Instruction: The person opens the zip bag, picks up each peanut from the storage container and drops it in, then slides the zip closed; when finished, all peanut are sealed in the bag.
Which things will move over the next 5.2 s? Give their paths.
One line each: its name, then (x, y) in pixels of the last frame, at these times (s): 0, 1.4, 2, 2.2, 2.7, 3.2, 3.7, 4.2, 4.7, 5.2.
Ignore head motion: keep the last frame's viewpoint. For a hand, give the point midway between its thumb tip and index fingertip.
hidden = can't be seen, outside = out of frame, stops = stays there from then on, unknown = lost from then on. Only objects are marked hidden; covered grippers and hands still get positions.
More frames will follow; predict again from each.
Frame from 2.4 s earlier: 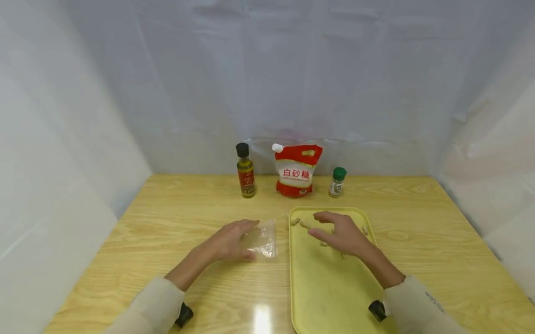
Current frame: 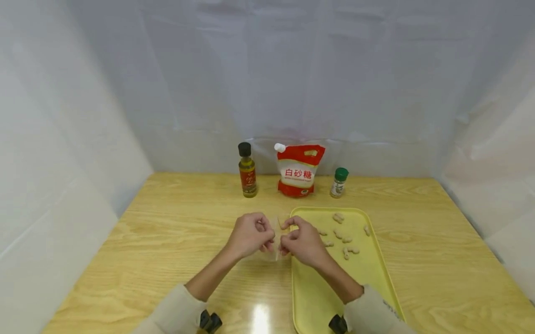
peanut in shell: (340, 216) (340, 216) (340, 216) (340, 216) (340, 216) (340, 216) (336, 211) (307, 216) (283, 231) hidden
left hand: (264, 231) (276, 238) (271, 231) stops
right hand: (275, 233) (278, 239) (299, 223) (317, 211) (333, 211) (333, 214) (329, 209) (303, 214) (278, 228) (290, 225)

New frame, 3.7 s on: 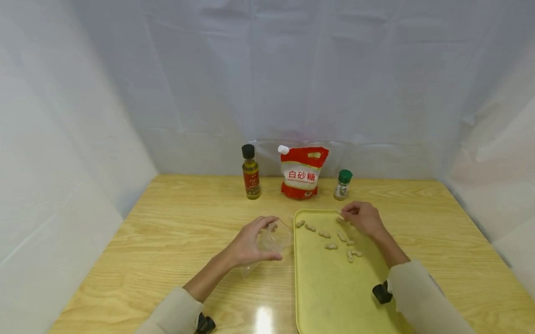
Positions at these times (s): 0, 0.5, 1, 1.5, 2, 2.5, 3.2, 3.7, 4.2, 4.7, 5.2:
peanut in shell: (339, 213) (310, 218) (286, 233) hidden hidden hidden hidden hidden hidden hidden hidden
peanut in shell: (310, 227) (310, 227) (310, 227) (310, 227) (310, 227) (309, 227) (305, 224) (282, 234) hidden hidden hidden
right hand: (333, 211) (306, 216) (281, 230) (294, 227) (304, 218) (303, 225) (298, 223) (278, 231) (287, 221) (298, 215) (292, 220)

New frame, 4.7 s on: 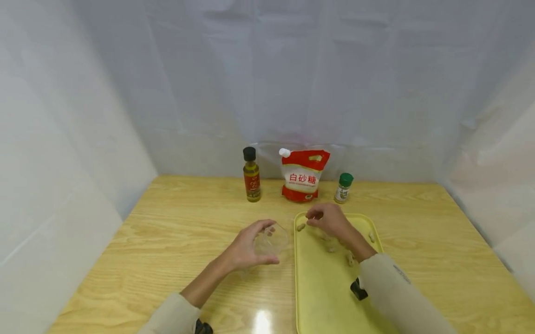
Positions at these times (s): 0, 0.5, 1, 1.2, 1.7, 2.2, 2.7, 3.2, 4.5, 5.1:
peanut in shell: (301, 226) (300, 227) (302, 228) (302, 224) (296, 225) (280, 238) hidden hidden hidden hidden
peanut in shell: (342, 224) (342, 224) (342, 224) (342, 224) (342, 224) (342, 224) hidden hidden (332, 221) (302, 227)
right hand: (299, 218) (293, 223) (295, 223) (297, 222) (291, 224) (277, 235) (297, 234) (326, 217) (323, 219) (295, 226)

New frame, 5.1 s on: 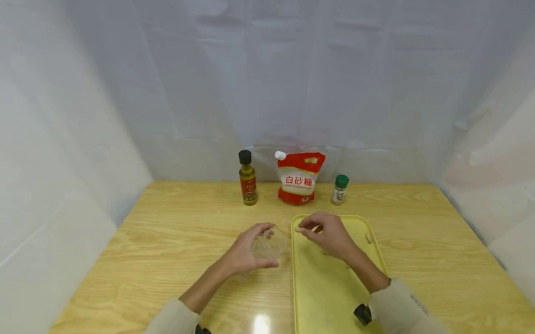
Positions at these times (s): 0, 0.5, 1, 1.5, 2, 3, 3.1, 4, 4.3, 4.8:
peanut in shell: (298, 229) (277, 239) hidden hidden hidden hidden hidden hidden hidden hidden
peanut in shell: (322, 240) (322, 240) (322, 240) (322, 240) (321, 239) (295, 232) (289, 234) hidden hidden hidden
right hand: (292, 228) (273, 237) (298, 230) (316, 230) (314, 237) (289, 230) (284, 232) (298, 232) (314, 228) (330, 231)

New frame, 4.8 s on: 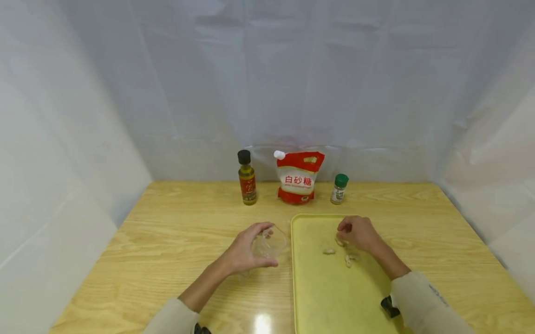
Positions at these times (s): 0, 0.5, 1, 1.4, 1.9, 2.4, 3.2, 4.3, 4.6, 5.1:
peanut in shell: (339, 241) (336, 239) (324, 228) (298, 232) (286, 240) hidden hidden hidden hidden hidden
peanut in shell: (329, 251) (329, 251) (329, 251) (329, 251) (329, 251) (329, 251) (328, 251) (299, 237) (288, 237) hidden
right hand: (329, 230) (326, 233) (315, 224) (293, 227) (283, 235) (309, 235) (322, 248) (294, 234) (284, 234) (284, 236)

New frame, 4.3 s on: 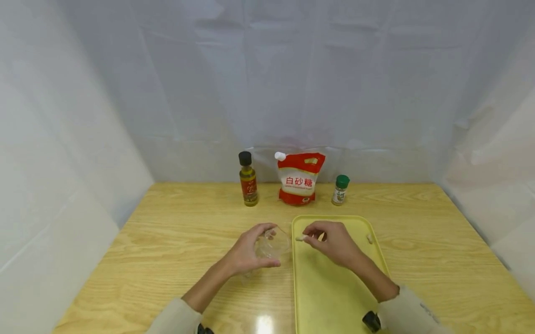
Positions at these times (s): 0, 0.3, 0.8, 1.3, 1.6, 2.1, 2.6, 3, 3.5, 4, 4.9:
peanut in shell: (300, 238) (289, 238) hidden hidden hidden hidden hidden hidden hidden hidden hidden
peanut in shell: (350, 249) (350, 249) (350, 249) (350, 249) (349, 249) (349, 248) (344, 245) (325, 238) (287, 241) hidden hidden
right hand: (295, 235) (285, 235) (285, 237) (315, 236) (330, 238) (340, 245) (334, 240) (316, 235) (281, 237) (279, 239) (334, 246)

